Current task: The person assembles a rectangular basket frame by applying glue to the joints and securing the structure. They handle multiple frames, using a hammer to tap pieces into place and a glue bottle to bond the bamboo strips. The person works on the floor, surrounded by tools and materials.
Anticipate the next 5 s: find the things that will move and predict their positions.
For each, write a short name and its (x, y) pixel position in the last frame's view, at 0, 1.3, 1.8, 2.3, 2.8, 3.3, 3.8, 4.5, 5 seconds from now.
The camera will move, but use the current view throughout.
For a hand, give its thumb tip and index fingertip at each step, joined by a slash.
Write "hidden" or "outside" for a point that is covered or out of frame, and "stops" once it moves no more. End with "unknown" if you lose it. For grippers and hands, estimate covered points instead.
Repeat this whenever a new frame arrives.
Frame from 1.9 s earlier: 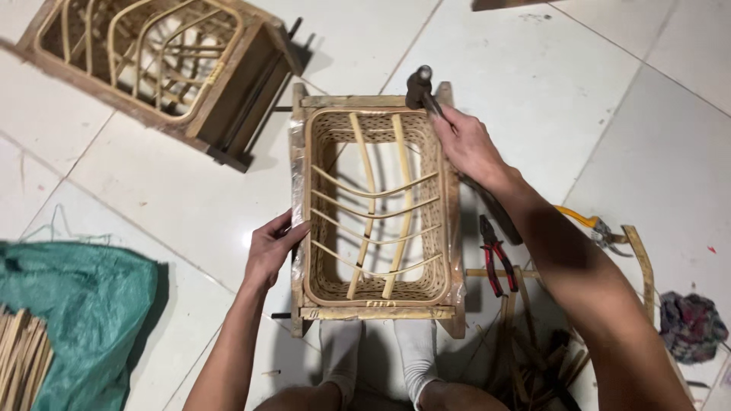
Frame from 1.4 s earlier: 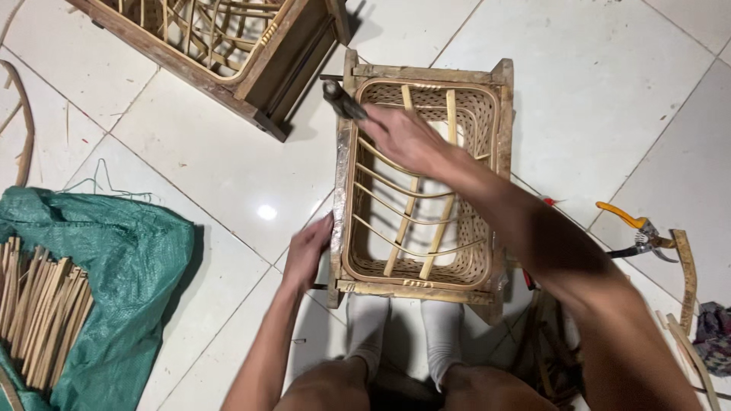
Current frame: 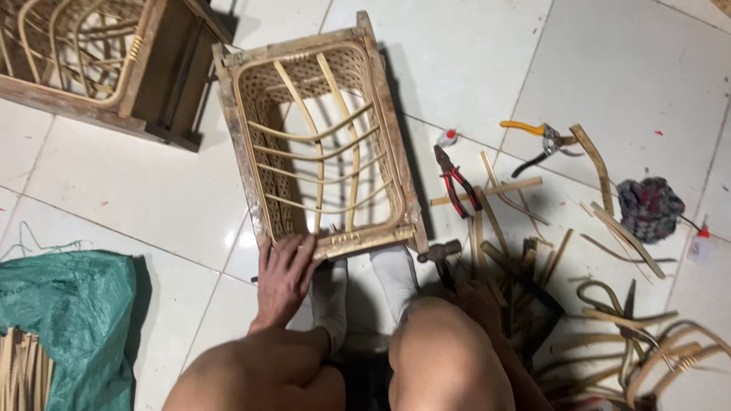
small glue bottle with red cap: (447, 138) (309, 65) (270, 35) (265, 48) (254, 47) (264, 40) (277, 41) (319, 33) (328, 32)
left hand: (317, 265)/(312, 238) (248, 104)/(221, 88) (247, 100)/(220, 82) (248, 100)/(222, 83) (247, 101)/(220, 83) (247, 104)/(219, 84) (245, 106)/(218, 84) (241, 104)/(213, 80) (241, 103)/(212, 78)
right hand: (449, 287)/(453, 279) (316, 88)/(324, 63) (282, 62)/(281, 48) (293, 68)/(283, 41) (286, 64)/(269, 40) (294, 55)/(280, 33) (305, 52)/(292, 32) (340, 45)/(332, 26) (350, 42)/(340, 26)

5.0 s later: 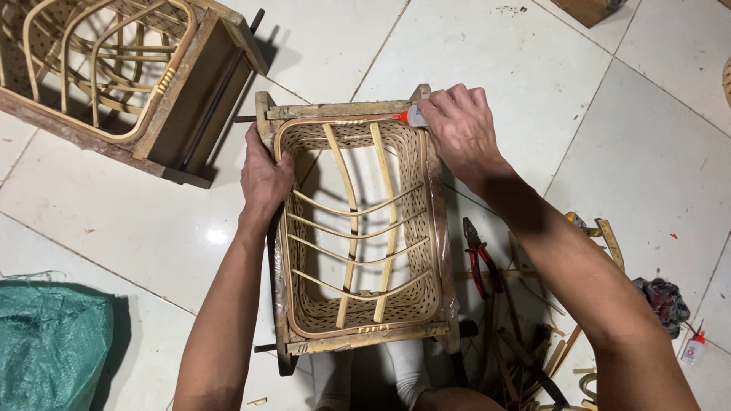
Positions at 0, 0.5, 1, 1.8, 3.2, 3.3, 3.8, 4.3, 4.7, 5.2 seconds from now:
small glue bottle with red cap: (417, 116) (471, 139) (434, 184) (442, 216) (445, 301) (451, 311) (445, 308) (455, 324) (446, 286) (465, 331)
left hand: (287, 155)/(257, 122) (289, 152)/(250, 124) (337, 343)/(325, 306) (342, 347)/(325, 314) (343, 351)/(327, 322) (342, 351)/(328, 321) (343, 354)/(330, 323) (344, 352)/(330, 321) (343, 354)/(329, 324) (345, 354)/(315, 323)
right hand: (428, 118)/(422, 101) (456, 156)/(469, 136) (433, 182)/(431, 191) (441, 215)/(441, 222) (448, 301)/(443, 304) (452, 311)/(446, 314) (448, 307)/(442, 311) (452, 331)/(447, 322) (445, 284)/(444, 294) (460, 345)/(465, 318)

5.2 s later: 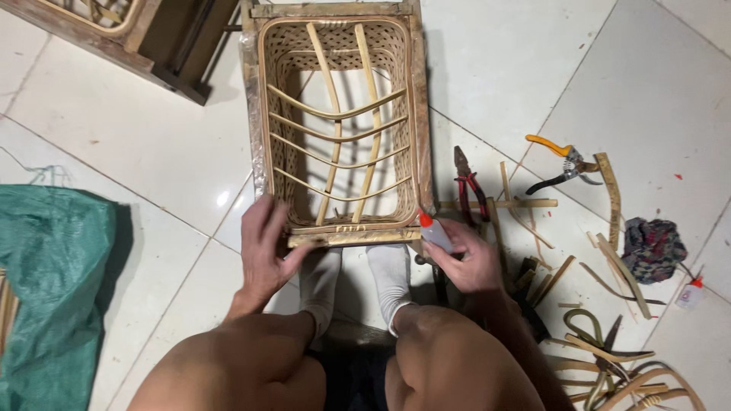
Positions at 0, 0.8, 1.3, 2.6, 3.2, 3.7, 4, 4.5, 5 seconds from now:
small glue bottle with red cap: (435, 234) (421, 238) (405, 241) (377, 244) (354, 245) (333, 241) (330, 244) (319, 210) (270, 171)
left hand: (313, 245)/(282, 208) (283, 229)/(269, 211) (284, 229)/(268, 210) (283, 228)/(267, 209) (263, 223)/(268, 211) (259, 221)/(268, 209) (257, 221)/(268, 209) (253, 218)/(265, 207) (271, 229)/(257, 208)
right hand: (429, 247)/(436, 223) (430, 251)/(425, 225) (411, 254)/(406, 227) (383, 261)/(377, 232) (360, 259)/(354, 234) (346, 255)/(338, 232) (336, 257)/(333, 234) (327, 224)/(326, 202) (293, 159)/(257, 156)

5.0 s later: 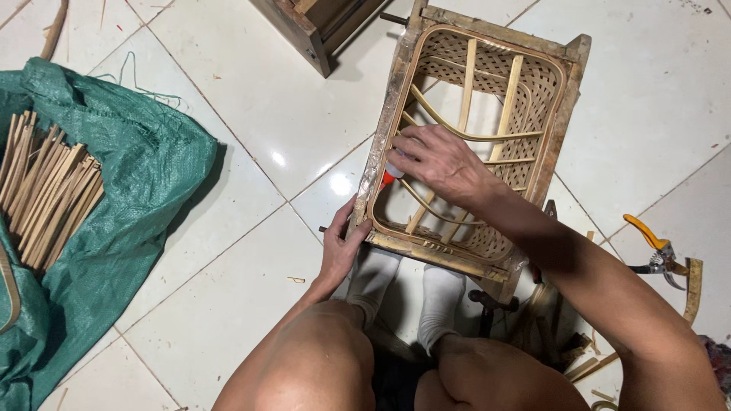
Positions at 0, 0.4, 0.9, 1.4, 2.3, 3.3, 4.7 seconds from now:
small glue bottle with red cap: (394, 170) (391, 173) (410, 135) (407, 120) (417, 82) (434, 31) (501, 43)
right hand: (420, 166)/(390, 152) (406, 165)/(387, 153) (431, 124)/(409, 116) (416, 126)/(405, 106) (439, 64)/(417, 60) (451, 10)/(437, 5) (510, 64)/(516, 32)

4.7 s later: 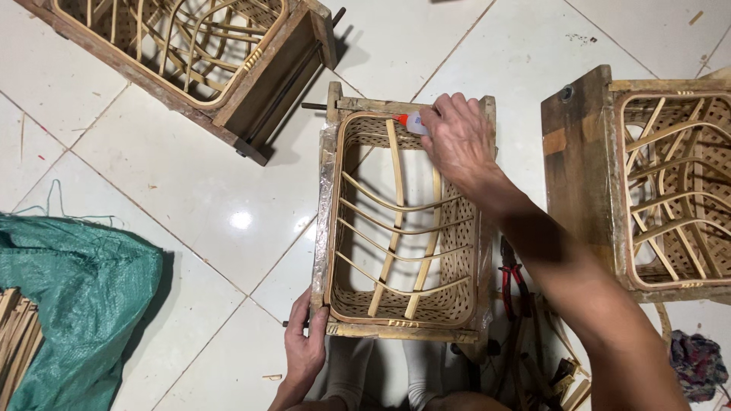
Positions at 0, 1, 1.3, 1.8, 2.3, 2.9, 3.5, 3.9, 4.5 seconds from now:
small glue bottle with red cap: (417, 122) (485, 125) (484, 123) (493, 126) (519, 151) (488, 201) (491, 212) (493, 214) (485, 273)
left hand: (322, 310)/(315, 287) (321, 311)/(300, 281) (321, 310)/(302, 280) (318, 308)/(299, 281) (316, 307)/(299, 280) (314, 303)/(308, 285) stops
right hand: (429, 139)/(427, 112) (491, 135)/(493, 110) (497, 137)/(494, 110) (502, 142)/(502, 117) (513, 160)/(526, 153) (492, 199)/(483, 214) (494, 208)/(487, 223) (496, 210)/(484, 222) (489, 270)/(476, 274)

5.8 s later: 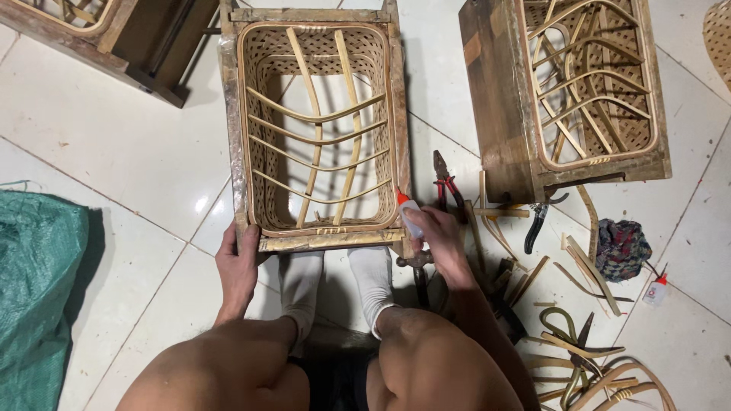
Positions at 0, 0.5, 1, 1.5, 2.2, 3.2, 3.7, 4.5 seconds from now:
small glue bottle with red cap: (411, 217) (409, 241) (401, 239) (382, 238) (364, 234) (359, 19) (436, 10) (451, 117)
left hand: (253, 229)/(245, 215) (276, 244)/(251, 215) (280, 242)/(249, 215) (283, 239)/(252, 213) (283, 239)/(252, 209) (232, 149)/(243, 143) (217, 138)/(234, 143) (218, 28)/(249, 59)
right hand: (412, 215)/(409, 221) (412, 252)/(415, 226) (403, 255)/(404, 227) (386, 252)/(384, 224) (371, 249)/(366, 221) (368, 33)/(365, 3) (426, 24)/(438, 1) (434, 115)/(448, 110)

